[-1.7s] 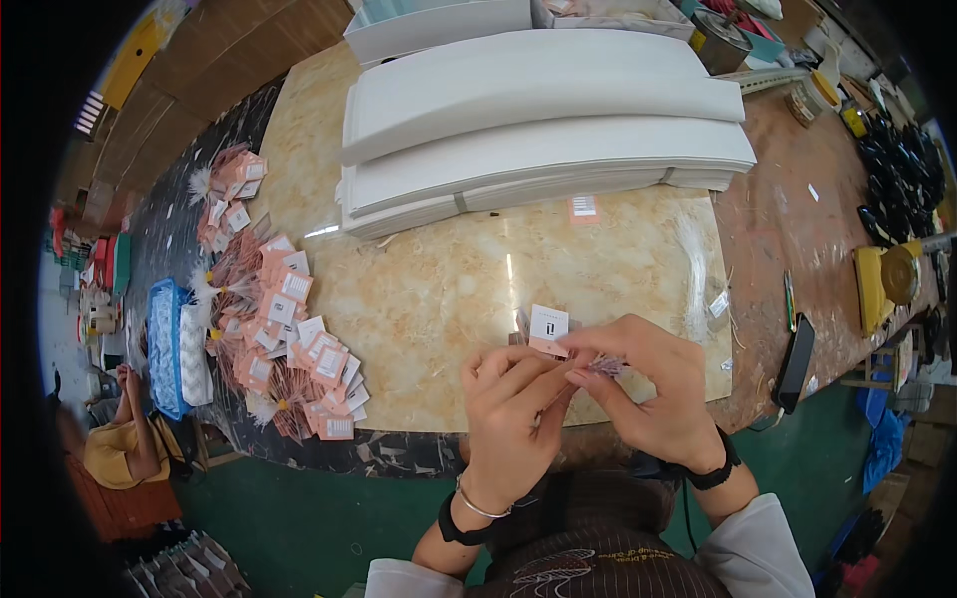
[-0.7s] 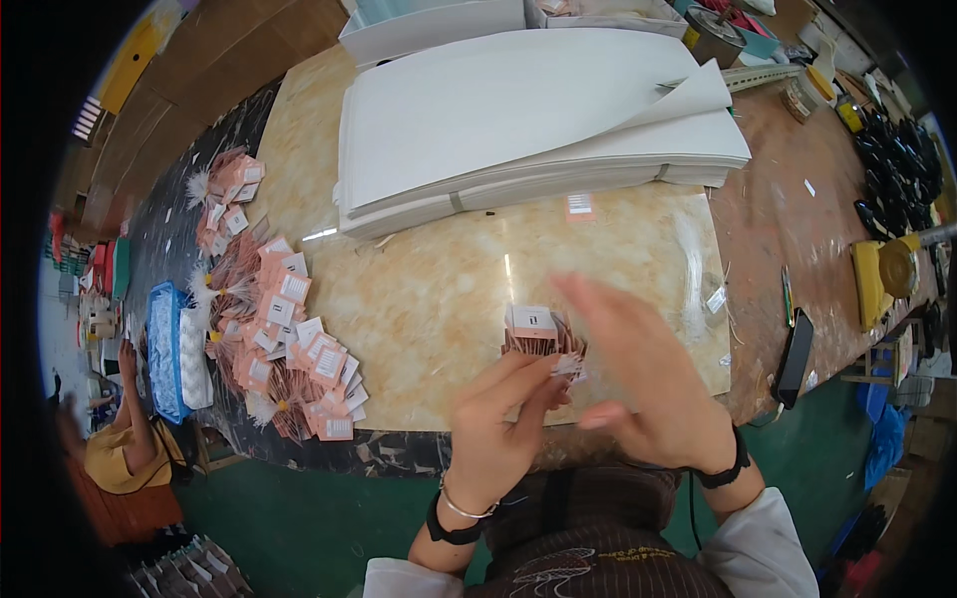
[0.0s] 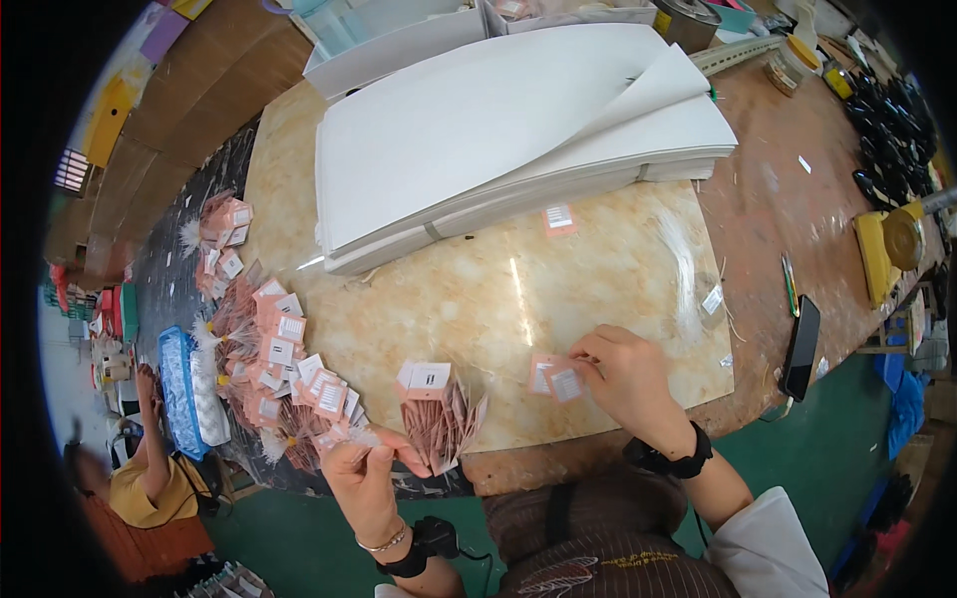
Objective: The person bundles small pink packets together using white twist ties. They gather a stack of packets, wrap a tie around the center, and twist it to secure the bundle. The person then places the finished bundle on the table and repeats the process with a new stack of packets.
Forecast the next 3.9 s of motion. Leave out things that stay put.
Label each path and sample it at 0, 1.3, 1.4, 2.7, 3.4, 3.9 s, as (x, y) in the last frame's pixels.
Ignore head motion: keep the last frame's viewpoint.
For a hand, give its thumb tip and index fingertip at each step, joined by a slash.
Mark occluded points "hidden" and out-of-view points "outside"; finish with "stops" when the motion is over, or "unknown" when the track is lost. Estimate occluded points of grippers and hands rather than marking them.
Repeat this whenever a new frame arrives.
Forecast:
small bundle of pink tags: (438, 411) hidden hidden (483, 411) (448, 433) (467, 443)
loose pink and white tag: (556, 377) hidden hidden (559, 377) (498, 461) hidden
left hand: (384, 439)/(403, 442) (417, 425)/(446, 433) (419, 424)/(446, 433) (465, 447)/(485, 450) (433, 453)/(456, 453) (426, 422)/(450, 417)
right hand: (583, 361)/(581, 356) (507, 323)/(503, 319) (509, 319)/(505, 315) (481, 446)/(475, 434) (480, 334)/(486, 332) (477, 332)/(472, 325)

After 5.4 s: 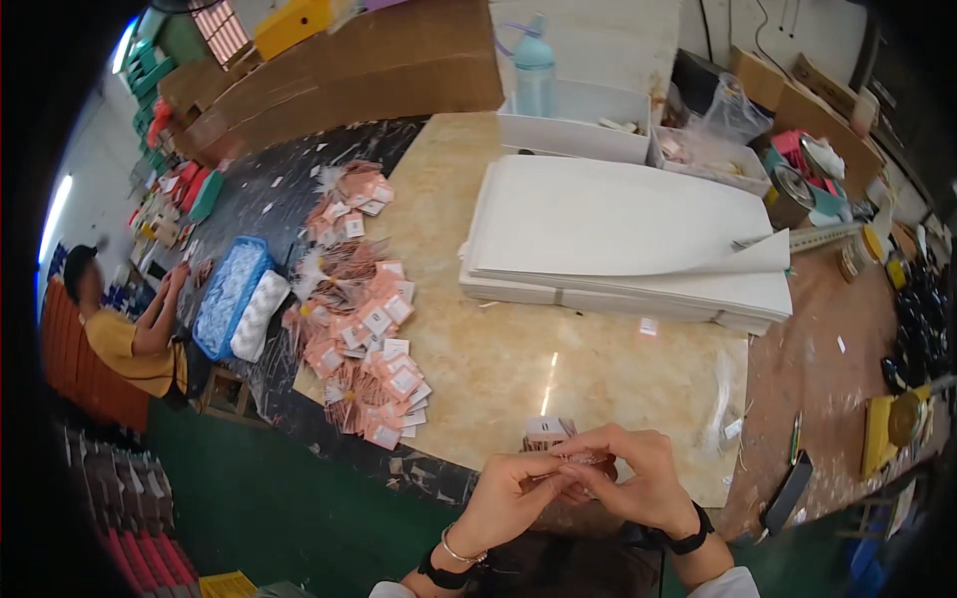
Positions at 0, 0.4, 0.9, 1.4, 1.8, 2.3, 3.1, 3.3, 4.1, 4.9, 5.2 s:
small bundle of pink tags: (553, 446) (547, 443) (555, 444) (559, 444) (553, 431) (564, 436) (557, 441) (559, 441) (554, 431) (567, 476) (578, 464)
left hand: (571, 477)/(583, 474) (568, 482)/(576, 468) (577, 490)/(588, 468) (576, 482)/(584, 454) (569, 470)/(558, 417) (579, 474)/(581, 456) (585, 479)/(588, 469) (574, 476)/(585, 458) (568, 465)/(575, 444) (359, 408)/(340, 404) (361, 396)/(359, 396)
right hand: (566, 481)/(566, 444) (556, 492)/(566, 445) (569, 494)/(586, 457) (576, 488)/(579, 439) (567, 487)/(572, 457) (603, 468)/(593, 449) (592, 469)/(589, 453) (582, 473)/(588, 431) (580, 473)/(563, 445) (582, 472)/(579, 481) (584, 465)/(578, 474)

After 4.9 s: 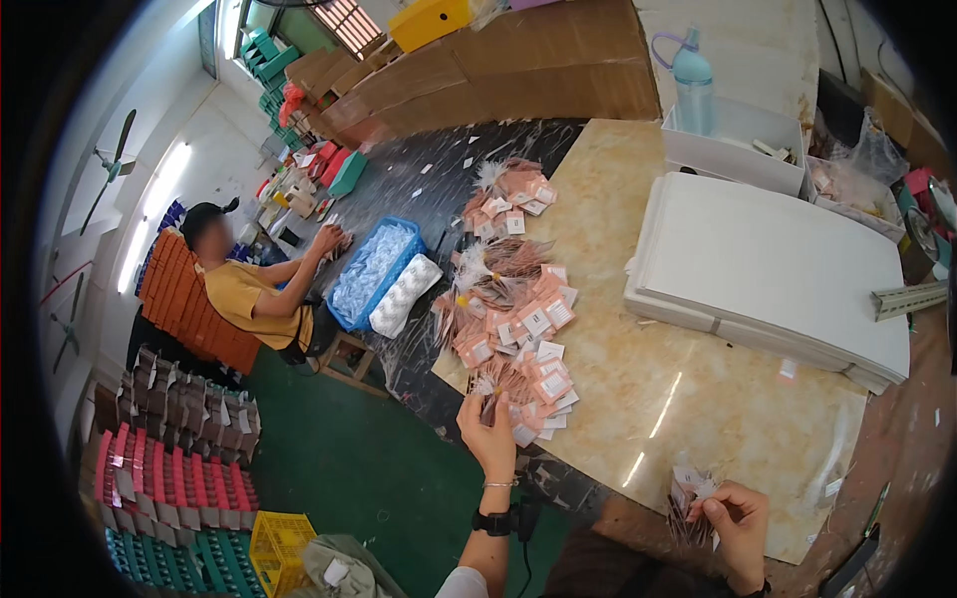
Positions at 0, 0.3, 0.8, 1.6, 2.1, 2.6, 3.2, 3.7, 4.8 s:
small bundle of pink tags: (691, 502) (704, 493) (764, 467) hidden hidden hidden hidden hidden hidden
large bundle of pink tags: (526, 393) (532, 389) (718, 482) (708, 514) (714, 515) (719, 521) (707, 468) (702, 472) (702, 484)
yellow rubber band: hidden hidden hidden hidden (718, 497) (728, 503) (733, 489) (731, 500) (748, 503)
left hand: (502, 400)/(484, 393) (509, 390)/(506, 389) (702, 482)/(710, 473) (707, 506)/(714, 508) (715, 509)/(728, 489) (721, 520)/(728, 513) (720, 498)/(731, 485) (722, 506)/(731, 494) (709, 500)/(721, 489)
right hand: (706, 500)/(699, 508) (710, 495)/(701, 502) (720, 486)/(727, 476) (720, 501)/(717, 487) (725, 495)/(727, 483) (739, 496)/(739, 487) (739, 511)/(756, 500) (732, 507)/(747, 498) (779, 502)/(762, 510)

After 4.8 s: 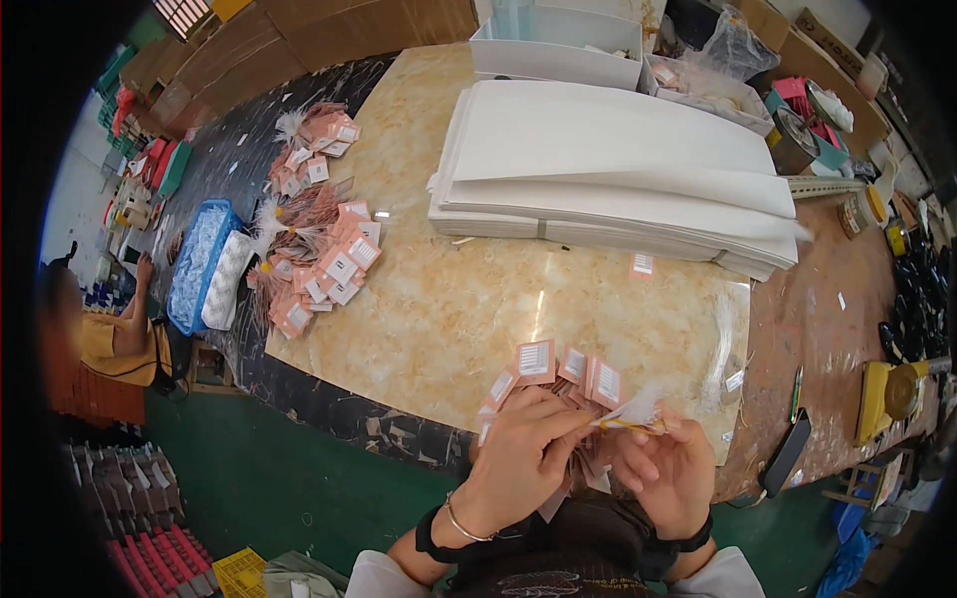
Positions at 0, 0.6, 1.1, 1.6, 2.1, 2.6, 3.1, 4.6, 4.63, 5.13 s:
large bundle of pink tags: (565, 411) (540, 433) (561, 422) (587, 467) (610, 441) (612, 423) (616, 440) (589, 419) (584, 421) (608, 452)
yellow rubber band: (631, 425) (700, 407) hidden hidden hidden hidden hidden hidden hidden hidden
left hand: (580, 429)/(590, 414) (532, 443)/(542, 433) (566, 438)/(571, 430) (570, 471)/(573, 455) (572, 462)/(575, 466) (584, 454)/(589, 456) (598, 461)/(599, 464) (549, 413)/(557, 418) (547, 416)/(554, 416) (597, 457)/(610, 448)
right hand: (672, 417)/(652, 430) (732, 379)/(718, 378) (660, 421)/(657, 395) (605, 475)/(594, 442) (593, 450)/(590, 419) (594, 442)/(585, 414) (600, 454)/(582, 432) (642, 424)/(619, 399) (641, 417)/(623, 388) (625, 403)/(629, 383)

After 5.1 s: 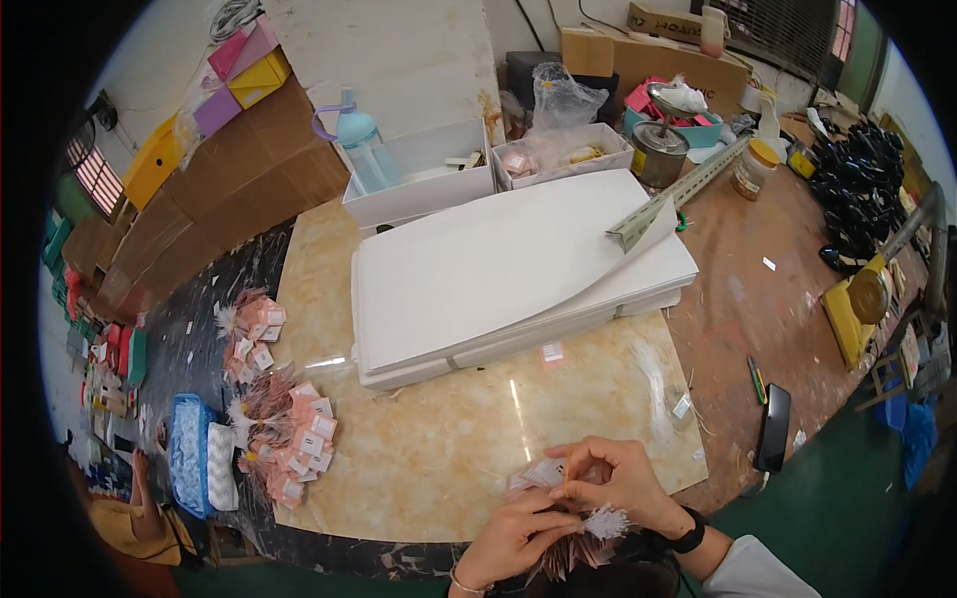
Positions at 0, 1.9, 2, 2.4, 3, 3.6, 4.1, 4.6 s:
large bundle of pink tags: (568, 523) (566, 523) (565, 522) (561, 521) (558, 517) (554, 513) (544, 508) (544, 498)
left hand: (565, 529)/(573, 518) (550, 526)/(555, 516) (550, 525)/(555, 515) (548, 524)/(558, 512) (548, 517)/(550, 515) (539, 506)/(541, 505) (539, 505)/(539, 503) (527, 503)/(528, 501)
right hand: (561, 484)/(560, 466) (567, 502)/(571, 503) (567, 503)/(570, 501) (568, 508)/(570, 503) (561, 508)/(561, 505) (548, 500)/(545, 495) (543, 508)/(552, 502) (557, 494)/(558, 496)

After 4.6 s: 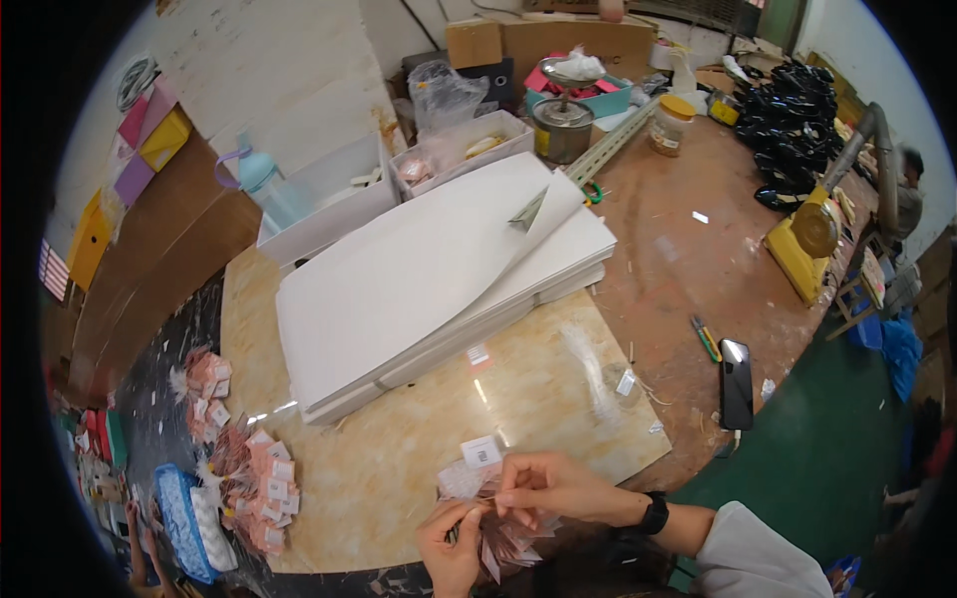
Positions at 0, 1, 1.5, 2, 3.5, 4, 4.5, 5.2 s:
large bundle of pink tags: (493, 505) (497, 448) (497, 452) (502, 506) (517, 534) (521, 511) (524, 510) (524, 519)
yellow rubber band: hidden hidden hidden hidden hidden hidden (503, 531) (485, 508)
left hand: (479, 512)/(480, 510) (481, 521)/(484, 519) (481, 519)/(480, 514) (478, 509)/(488, 508) (498, 511)/(509, 522) (500, 544)/(491, 548) (496, 577)/(482, 575) (496, 507)/(480, 479)
right hand: (503, 501)/(506, 501) (508, 498)/(502, 493) (501, 512)/(501, 528) (536, 483)/(518, 473) (524, 540)/(498, 530) (534, 518)/(518, 512) (529, 502)/(528, 500) (537, 527)/(527, 525)

